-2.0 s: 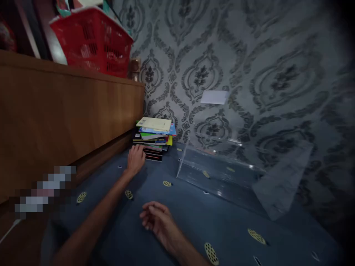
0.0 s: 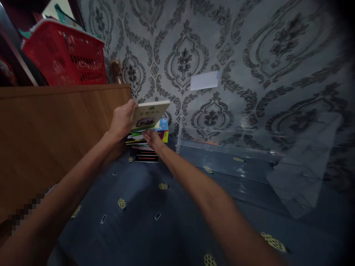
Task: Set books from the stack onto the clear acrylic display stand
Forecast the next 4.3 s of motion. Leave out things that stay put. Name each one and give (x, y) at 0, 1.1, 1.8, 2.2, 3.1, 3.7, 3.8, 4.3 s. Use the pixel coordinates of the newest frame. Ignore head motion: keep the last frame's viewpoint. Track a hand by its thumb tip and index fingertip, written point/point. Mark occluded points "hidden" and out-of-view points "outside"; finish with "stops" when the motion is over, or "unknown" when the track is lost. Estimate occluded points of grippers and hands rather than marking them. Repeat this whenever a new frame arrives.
cream and green illustrated book: (149, 116) (145, 218) (188, 265) (186, 258) (184, 257) outside outside outside
left hand: (136, 104)/(136, 111) (137, 204)/(139, 191) (171, 212)/(171, 215) (171, 203)/(177, 199) (191, 225)/(194, 208) outside outside outside/(210, 240)
right hand: (146, 128)/(147, 128) (169, 207)/(164, 195) (226, 226)/(218, 206) (179, 225)/(174, 205) (210, 230)/(203, 211) (215, 225)/(206, 207) (212, 226)/(206, 206) (211, 231)/(204, 210)

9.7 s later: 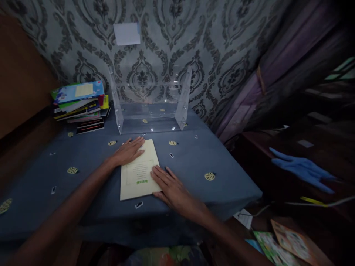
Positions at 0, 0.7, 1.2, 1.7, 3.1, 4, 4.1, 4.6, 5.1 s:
cream and green illustrated book: (139, 168) (140, 169) (140, 167) (141, 168) (141, 166) (141, 165) (141, 166) (141, 168) (146, 189)
left hand: (144, 151)/(146, 141) (150, 149)/(154, 141) (153, 160)/(159, 151) (156, 177)/(164, 166) (124, 152)/(128, 145) (126, 154)/(128, 145) (125, 155)/(128, 146) (126, 175)/(130, 162) (127, 202)/(134, 187)
right hand: (154, 193)/(148, 173) (153, 193)/(148, 174) (153, 193)/(147, 173) (153, 193)/(164, 162) (124, 205)/(116, 190) (145, 151)/(144, 143) (145, 151)/(144, 143) (146, 154)/(145, 145) (156, 172)/(149, 165)

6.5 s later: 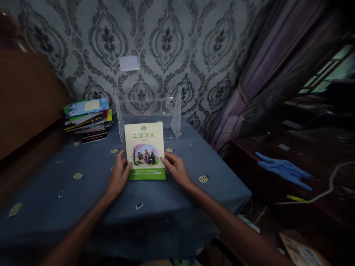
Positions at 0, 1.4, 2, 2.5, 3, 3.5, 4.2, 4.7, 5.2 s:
cream and green illustrated book: (145, 151) (155, 166) (154, 166) (154, 167) (154, 165) stops
left hand: (132, 162)/(128, 151) (147, 150)/(151, 147) (160, 147)/(164, 145) (159, 147)/(165, 144) (162, 152)/(168, 151) (166, 172)/(177, 175) (140, 146)/(147, 146) (137, 147)/(144, 146) (140, 148)/(145, 148)
right hand: (160, 157)/(158, 157) (167, 148)/(162, 144) (168, 147)/(164, 140) (168, 148)/(164, 140) (169, 148)/(164, 140) (169, 148)/(164, 140) (166, 149)/(161, 145) (141, 161)/(136, 159) (137, 191)/(132, 180)

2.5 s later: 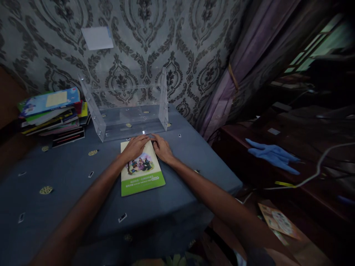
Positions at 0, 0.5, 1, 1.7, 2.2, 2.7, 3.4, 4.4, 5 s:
cream and green illustrated book: (140, 166) (140, 164) (140, 163) (140, 164) (141, 163) (140, 163) (139, 164) (140, 165) (147, 162)
left hand: (144, 143)/(151, 139) (147, 149)/(155, 147) (151, 173)/(164, 174) (122, 145)/(130, 143) (118, 146)/(127, 144) (122, 147)/(128, 146) (124, 149)/(129, 146) (128, 149)/(134, 147) (134, 151)/(137, 148)
right hand: (154, 143)/(150, 134) (155, 143)/(149, 134) (155, 143)/(149, 135) (151, 145)/(145, 140) (123, 163)/(118, 160) (118, 200)/(113, 187) (149, 195)/(144, 174) (161, 196)/(150, 181) (173, 183)/(162, 171)

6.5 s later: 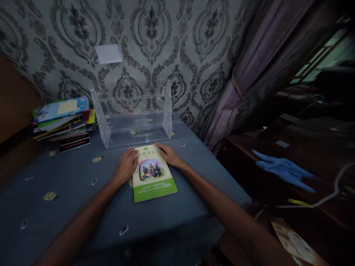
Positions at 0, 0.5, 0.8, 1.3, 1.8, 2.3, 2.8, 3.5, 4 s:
left hand: (136, 157)/(139, 153) (155, 155)/(159, 151) (161, 161)/(166, 155) (176, 203)/(179, 183) (158, 177)/(163, 173) (125, 153)/(126, 154) (132, 149)/(142, 154) (136, 155)/(140, 161) (150, 171)/(149, 166)
right hand: (158, 150)/(153, 144) (159, 144)/(154, 141) (159, 144)/(153, 141) (157, 148)/(152, 145) (156, 159)/(154, 150) (157, 166)/(155, 157) (157, 166)/(154, 156) (159, 166)/(156, 157) (168, 159)/(162, 154)

